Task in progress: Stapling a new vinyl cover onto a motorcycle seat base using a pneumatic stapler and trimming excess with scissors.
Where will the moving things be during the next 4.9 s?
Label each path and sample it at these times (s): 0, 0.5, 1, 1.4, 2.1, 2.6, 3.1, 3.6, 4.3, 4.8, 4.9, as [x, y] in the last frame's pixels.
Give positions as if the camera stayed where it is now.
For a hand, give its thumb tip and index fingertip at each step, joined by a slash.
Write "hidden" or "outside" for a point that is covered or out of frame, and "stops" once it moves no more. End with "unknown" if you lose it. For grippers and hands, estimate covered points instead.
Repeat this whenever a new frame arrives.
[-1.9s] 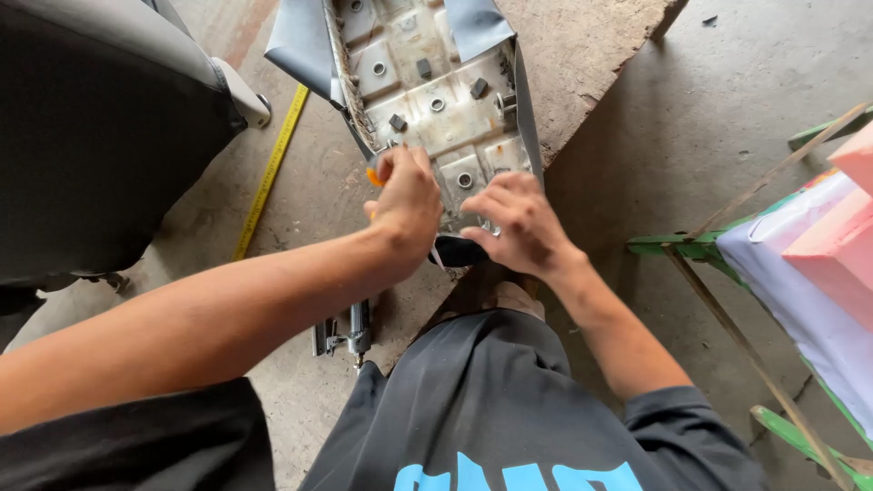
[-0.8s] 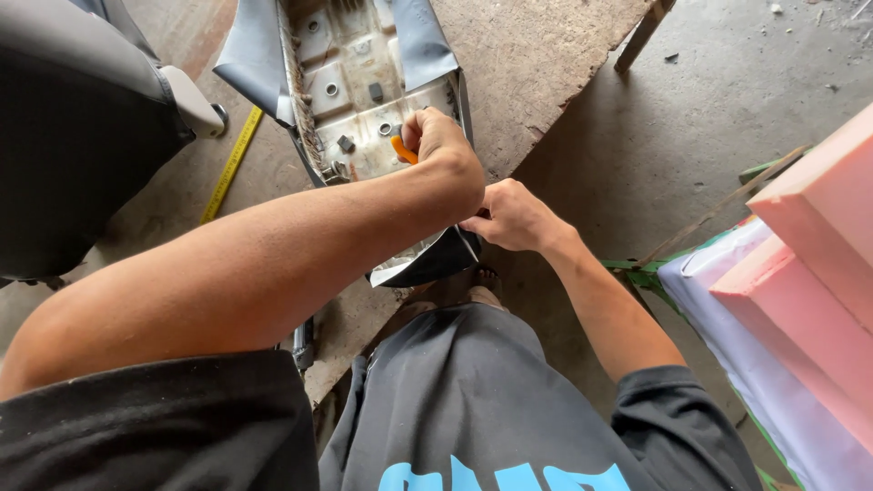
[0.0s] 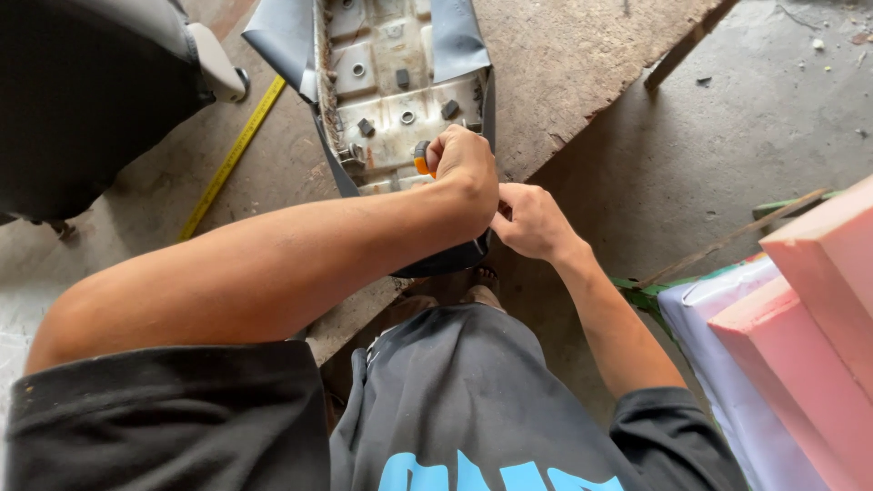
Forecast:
motorcycle seat with black vinyl cover: [398, 98] [404, 116] [410, 120] [412, 130] [426, 140] [427, 138] [423, 139] [422, 141] [426, 145] [421, 141] [420, 139]
orange and black scissors: [424, 157] [211, 211] [233, 266] stops
pneumatic staple gun: [293, 303] [293, 303] [293, 303] [299, 289] [427, 330] [441, 304] [445, 294] [437, 294] [436, 292] [428, 286] [434, 292]
left hand: [439, 184]/[439, 177] [230, 228]/[201, 242] [276, 286]/[258, 283] [310, 307]/[282, 281] [440, 350]/[420, 328] [451, 316]/[443, 312] [455, 300]/[446, 297] [451, 314]/[443, 315] [452, 314]/[439, 323] [450, 302]/[448, 319] [454, 315]/[452, 322]
right hand: [487, 210]/[505, 221] [447, 258]/[447, 262] [441, 271]/[433, 266] [449, 242]/[440, 235] [437, 221]/[440, 212] [434, 216]/[433, 207] [428, 212]/[430, 207] [440, 235]/[432, 211] [441, 224]/[436, 217] [439, 221]/[434, 215] [433, 227]/[427, 212]

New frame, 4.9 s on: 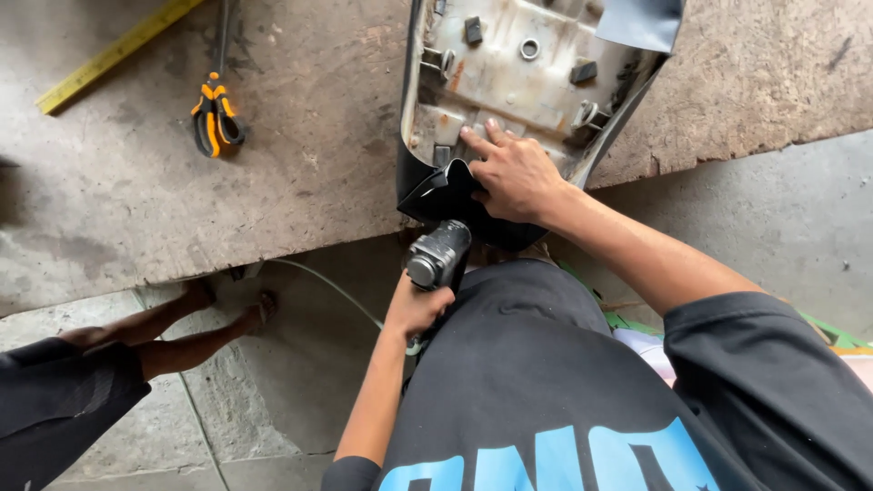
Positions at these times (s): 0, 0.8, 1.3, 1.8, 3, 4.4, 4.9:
motorcycle seat with black vinyl cover: [522, 89] [522, 81] [535, 72] [530, 71] [512, 96] [516, 93] [520, 98]
pneumatic staple gun: [438, 256] [469, 260] [447, 294] [429, 279] [419, 241] [424, 247] [426, 244]
left hand: [451, 300]/[446, 308] [471, 295]/[457, 261] [452, 326]/[433, 290] [430, 312]/[417, 273] [418, 275]/[415, 244] [428, 276]/[423, 274] [431, 268]/[427, 260]
right hand: [477, 197]/[479, 176] [452, 186]/[463, 172] [448, 229]/[443, 156] [436, 204]/[448, 165] [427, 170]/[427, 159] [422, 175]/[436, 157] [424, 180]/[440, 159]

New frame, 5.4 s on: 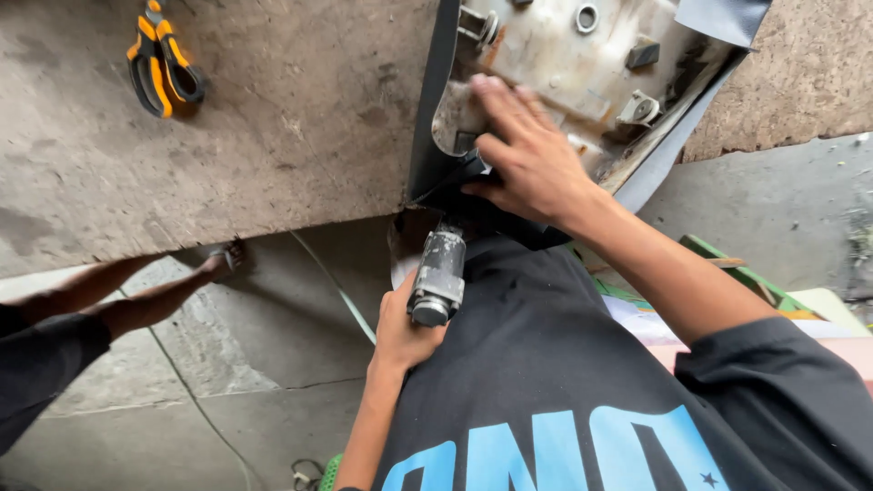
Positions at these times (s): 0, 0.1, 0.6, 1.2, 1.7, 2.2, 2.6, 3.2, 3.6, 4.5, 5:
motorcycle seat with black vinyl cover: [566, 79] [561, 91] [552, 107] [552, 105] [549, 113] [551, 115] [545, 109] [551, 103] [543, 102] [565, 90] [571, 55]
pneumatic staple gun: [438, 276] [441, 292] [465, 297] [469, 267] [481, 270] [494, 271] [474, 280] [482, 265] [487, 278] [444, 313] [410, 304]
left hand: [441, 311]/[443, 275] [437, 333]/[441, 294] [458, 337]/[464, 293] [478, 304]/[460, 306] [489, 305]/[471, 307] [501, 303]/[488, 303] [481, 325]/[479, 334] [489, 308]/[499, 292] [496, 308]/[486, 302] [451, 353]/[446, 333] [416, 344]/[410, 325]
right hand: [471, 194]/[491, 155] [490, 217]/[529, 165] [508, 213]/[537, 206] [536, 202]/[544, 200] [545, 201]/[548, 196] [558, 198]/[554, 191] [558, 194]/[551, 186] [553, 193]/[548, 182] [552, 187]/[543, 176] [519, 200]/[537, 164] [498, 208]/[521, 154]

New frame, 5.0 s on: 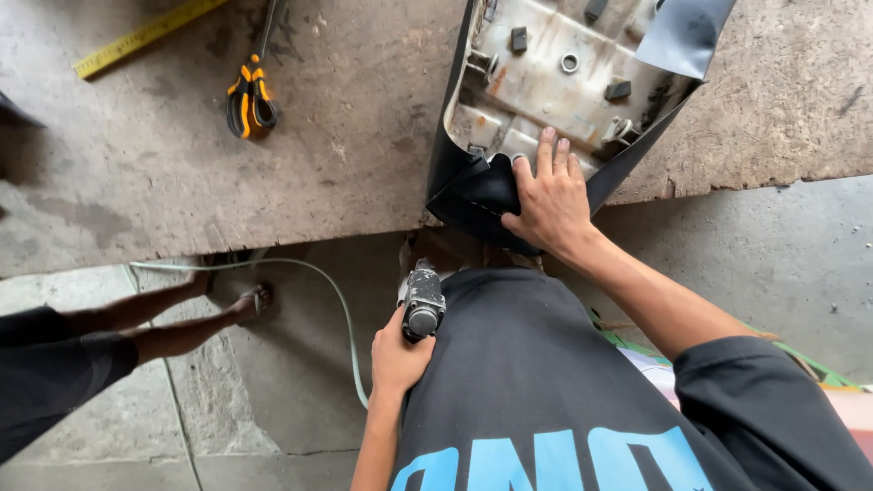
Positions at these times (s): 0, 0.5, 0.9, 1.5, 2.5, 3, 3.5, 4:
motorcycle seat with black vinyl cover: [563, 89] [561, 86] [567, 78] [563, 72] [523, 98] [539, 90] stops
pneumatic staple gun: [423, 300] [407, 258] [382, 249] [269, 204] [351, 228] [419, 213] [419, 210] [449, 239]
left hand: [425, 338]/[421, 321] [397, 295]/[401, 266] [381, 293]/[373, 299] [284, 235]/[282, 243] [337, 264]/[334, 255] [406, 254]/[399, 268] [417, 252]/[420, 245] [433, 278]/[427, 269]
right hand: [507, 219]/[526, 168] [498, 208]/[517, 161] [499, 201]/[529, 163] [509, 226]/[511, 220] [507, 205]/[593, 223] [510, 196]/[524, 192] [500, 173]/[519, 181] [517, 163]/[529, 171]

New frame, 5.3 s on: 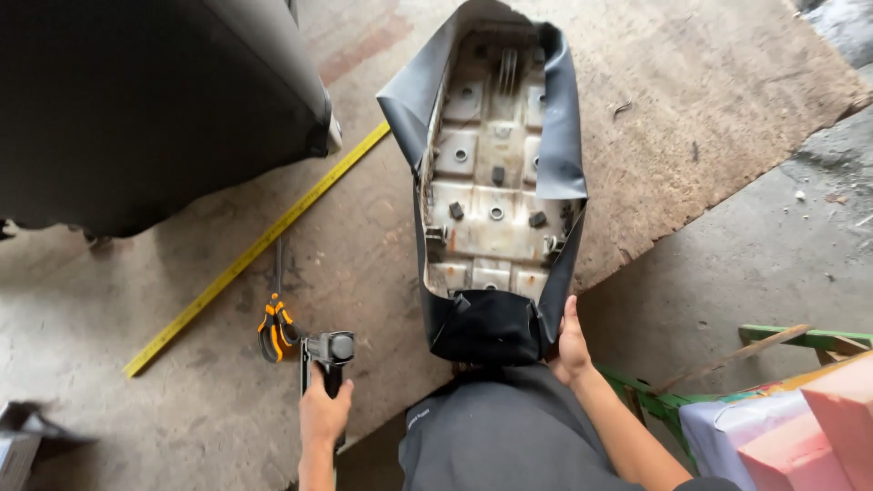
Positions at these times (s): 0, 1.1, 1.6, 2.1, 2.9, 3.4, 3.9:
motorcycle seat with black vinyl cover: [494, 184] [484, 169] [548, 146] [586, 190] [599, 216] [604, 206] [576, 248]
left hand: [347, 383]/[313, 361] [548, 272]/[536, 251] unknown
right hand: [572, 296]/[530, 300] [610, 136]/[567, 153] [622, 180]/[543, 125] [622, 252]/[618, 203] [681, 156]/[672, 188] [715, 233]/[672, 259] [687, 308]/[633, 314]

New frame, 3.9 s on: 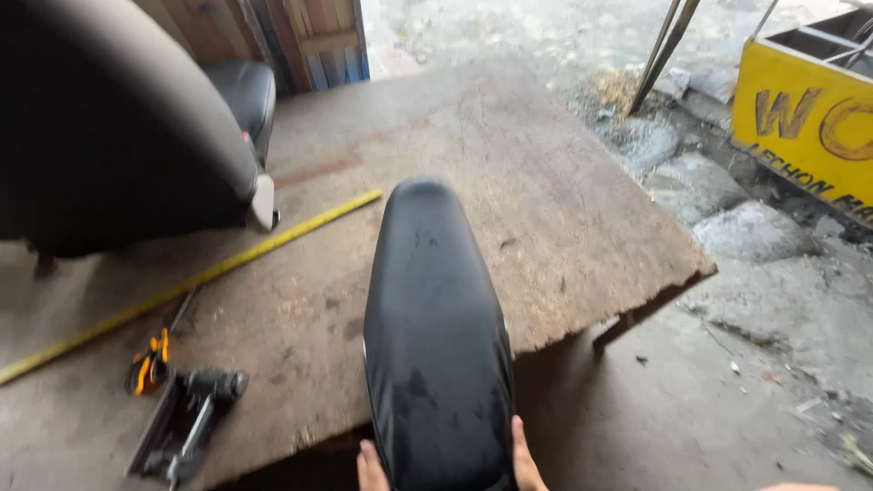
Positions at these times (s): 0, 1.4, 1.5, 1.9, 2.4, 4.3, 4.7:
motorcycle seat with black vinyl cover: [436, 341] [429, 333] [432, 330] [433, 323] [401, 342] [278, 363] [376, 355]
left hand: [363, 440]/[374, 444] [334, 414]/[368, 438] [336, 405]/[364, 423] [349, 404]/[365, 410] [329, 481]/[348, 468] [198, 421]/[207, 394] outside/[255, 477]
right hand: [512, 409]/[478, 415] [529, 400]/[500, 408] [529, 393]/[505, 401] [533, 386]/[512, 395] [477, 447]/[443, 479] [326, 366]/[289, 316] outside

